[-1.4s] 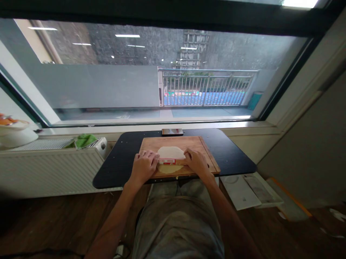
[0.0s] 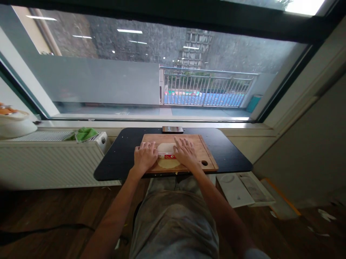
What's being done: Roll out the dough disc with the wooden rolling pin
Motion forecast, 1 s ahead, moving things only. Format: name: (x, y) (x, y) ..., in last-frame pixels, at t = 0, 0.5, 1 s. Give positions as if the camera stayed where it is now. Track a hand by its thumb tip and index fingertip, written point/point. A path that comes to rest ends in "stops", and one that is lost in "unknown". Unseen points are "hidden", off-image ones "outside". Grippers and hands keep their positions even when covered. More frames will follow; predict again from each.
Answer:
left hand: (154, 148)/(155, 143) (157, 147)/(156, 148) (159, 151)/(157, 153)

